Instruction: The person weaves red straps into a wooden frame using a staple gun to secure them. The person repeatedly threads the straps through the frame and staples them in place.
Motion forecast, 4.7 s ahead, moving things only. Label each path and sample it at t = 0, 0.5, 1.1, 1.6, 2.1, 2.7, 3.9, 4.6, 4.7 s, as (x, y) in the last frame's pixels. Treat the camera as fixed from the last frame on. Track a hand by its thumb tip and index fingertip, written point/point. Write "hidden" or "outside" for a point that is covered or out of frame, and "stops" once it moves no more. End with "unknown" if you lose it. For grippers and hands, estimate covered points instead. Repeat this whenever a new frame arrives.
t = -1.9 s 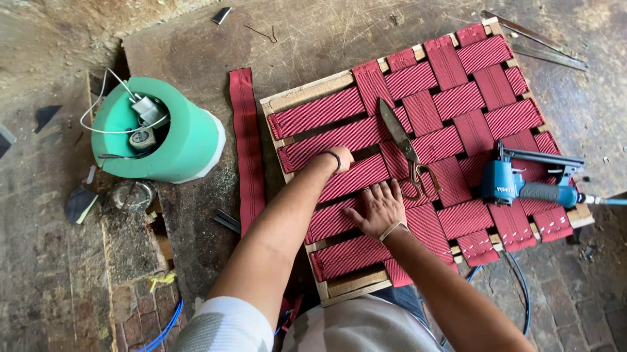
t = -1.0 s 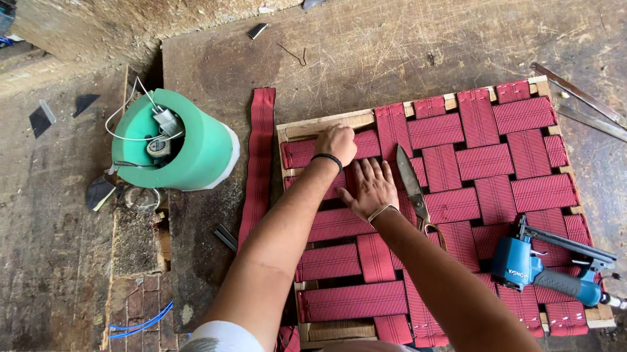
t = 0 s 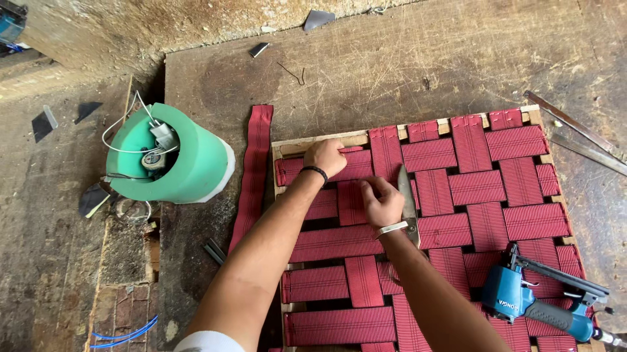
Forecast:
blue pneumatic staple gun: (537, 296) (537, 296) (537, 296) (537, 296) (538, 301) (362, 149) (350, 148) (362, 155) (366, 155)
left hand: (339, 155)/(344, 153) (347, 138)/(346, 141) (345, 141)/(343, 139) (343, 138)/(340, 138) (341, 139)/(338, 140) (339, 141)/(338, 141) (343, 154)/(309, 127) (318, 159)/(310, 133) (317, 158)/(309, 134)
right hand: (364, 182)/(363, 178) (363, 147)/(366, 136) (356, 142)/(358, 135) (418, 186)/(420, 178) (522, 326)/(553, 292) (354, 153)/(360, 161) (342, 156)/(347, 162) (352, 162)/(359, 170) (355, 160)/(362, 168)

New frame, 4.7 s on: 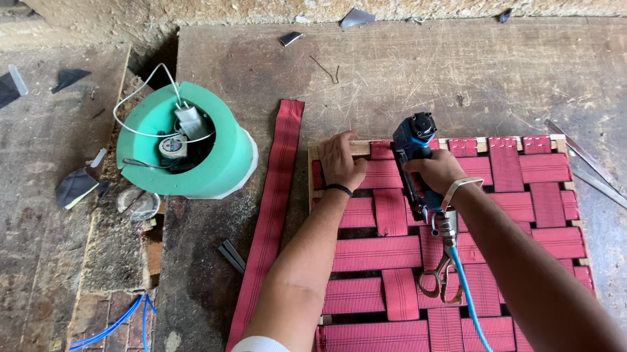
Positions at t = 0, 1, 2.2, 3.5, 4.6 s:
blue pneumatic staple gun: (418, 163) (523, 235) stops
red webbing strap: (270, 217) (270, 217) (265, 276) outside (359, 317)
left hand: (355, 160)/(352, 134) (371, 257)/(356, 220) (276, 347)/(259, 334) outside/(338, 342) (347, 272)/(344, 274)
right hand: (406, 167)/(412, 176) (502, 251)/(515, 224) outside outside (367, 307)/(366, 299)

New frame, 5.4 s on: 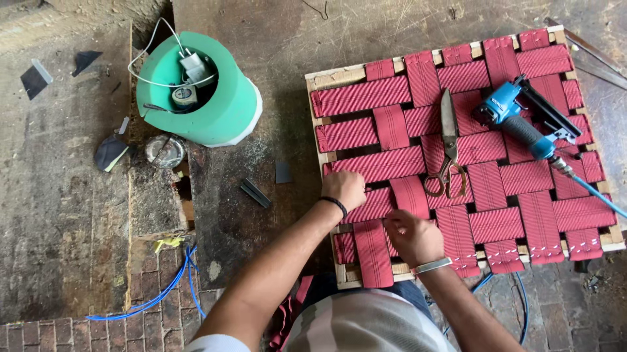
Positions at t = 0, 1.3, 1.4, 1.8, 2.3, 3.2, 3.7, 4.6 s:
blue pneumatic staple gun: (524, 119) (524, 119) (524, 119) (524, 119) (524, 119) (524, 119) (524, 119) (449, 77)
red webbing strap: (371, 246) (375, 241) (374, 240) (359, 167) (357, 161) (355, 169) stops
left hand: (356, 190)/(354, 196) (345, 123)/(345, 123) (345, 122)/(345, 123) (339, 113)/(340, 113) (328, 59)/(328, 53) (332, 67)/(329, 64) (335, 69)/(333, 67) (333, 70)/(337, 66)
right hand: (386, 223)/(392, 218) (336, 168)/(356, 144) (337, 169)/(356, 144) (367, 148)/(372, 137) (346, 62)/(345, 54) (347, 65)/(348, 62) (417, 71)/(420, 60) (433, 86)/(438, 87)

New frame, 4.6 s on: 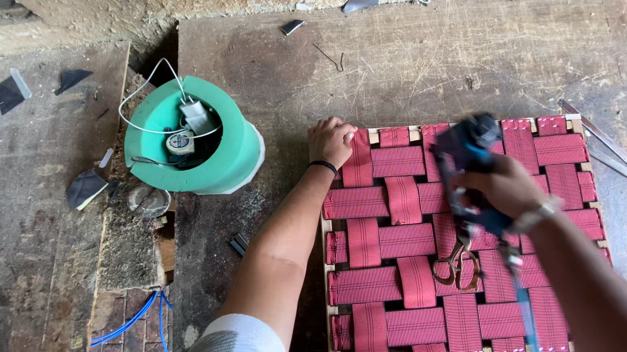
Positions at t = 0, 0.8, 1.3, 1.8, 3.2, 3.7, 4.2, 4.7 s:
blue pneumatic staple gun: (475, 176) (381, 147) (371, 146) (359, 146) (371, 159) (527, 217) (574, 271) (574, 271)
red webbing strap: (416, 282) (416, 282) (416, 282) (416, 282) (416, 282) (416, 282) (416, 282) (433, 292)
left hand: (349, 135)/(353, 131) (344, 136)/(346, 120) (326, 133)/(324, 114) (323, 132)/(320, 116) (321, 133)/(319, 118) (341, 153)/(342, 132) (387, 322)/(391, 323) (422, 333)/(407, 344)
right hand: (458, 182)/(461, 181) (373, 146)/(376, 151) (361, 144)/(365, 148) (350, 147)/(356, 152) (362, 161)/(364, 163) (518, 236)/(537, 205) (469, 322)/(462, 311) (445, 342)/(443, 344)

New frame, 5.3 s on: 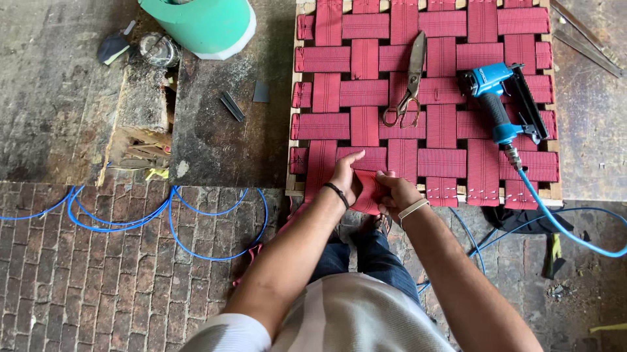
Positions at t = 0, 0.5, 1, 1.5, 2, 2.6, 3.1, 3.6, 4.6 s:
blue pneumatic staple gun: (502, 102) (502, 102) (502, 102) (502, 102) (502, 102) (502, 102) (495, 103) (410, 230) (364, 224)
red webbing strap: (364, 127) (364, 131) (365, 127) (369, 129) (365, 144) (375, 116) (368, 124) (369, 127) (372, 123)
left hand: (363, 155)/(381, 170) (372, 157)/(375, 166) (376, 162)/(376, 166) (374, 196)/(380, 209) (373, 234)/(380, 248) (371, 199)/(371, 201) (367, 194)/(367, 194) (368, 194)/(369, 198) (371, 195)/(372, 194)
right hand: (381, 174)/(383, 182) (370, 227)/(371, 241) (383, 215)/(398, 156) (387, 188)/(400, 137) (389, 196)/(397, 136) (397, 201)/(405, 140) (487, 138)/(525, 106) (402, 238)/(411, 234) (365, 228)/(373, 231)

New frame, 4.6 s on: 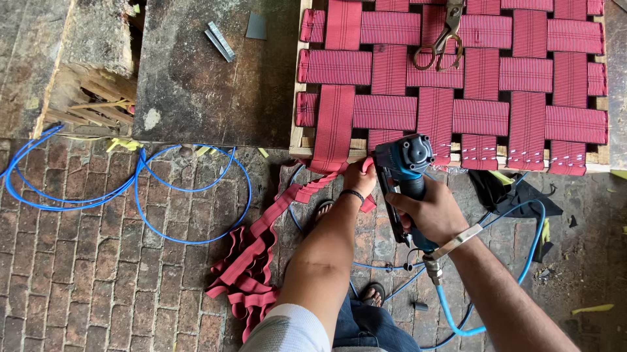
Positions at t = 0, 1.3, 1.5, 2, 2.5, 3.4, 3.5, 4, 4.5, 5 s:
blue pneumatic staple gun: (407, 191) (459, 158) (489, 114) (484, 114) (484, 114) (484, 114) (484, 114) (484, 114) (484, 114) (472, 94)
red webbing strap: (334, 122) (334, 122) (334, 122) (345, 124) (338, 120) (335, 99) (336, 109) (332, 133) (333, 123) (334, 124)
left hand: (374, 162)/(374, 162) (371, 179)/(359, 181) (336, 165)/(329, 158) (345, 124)/(342, 124) (337, 76)/(357, 97) (342, 98)/(349, 111) (343, 124)/(350, 141) (334, 175)/(342, 194) (339, 164)/(339, 176) (339, 167)/(339, 175)
right hand: (390, 198)/(398, 202) (440, 164)/(446, 161) (457, 131)/(487, 94) (350, 130)/(358, 127) (341, 135)/(332, 145) (350, 155)/(362, 92) (353, 151)/(362, 88) (357, 161)/(360, 88) (355, 161)/(362, 93) (456, 133)/(491, 87)

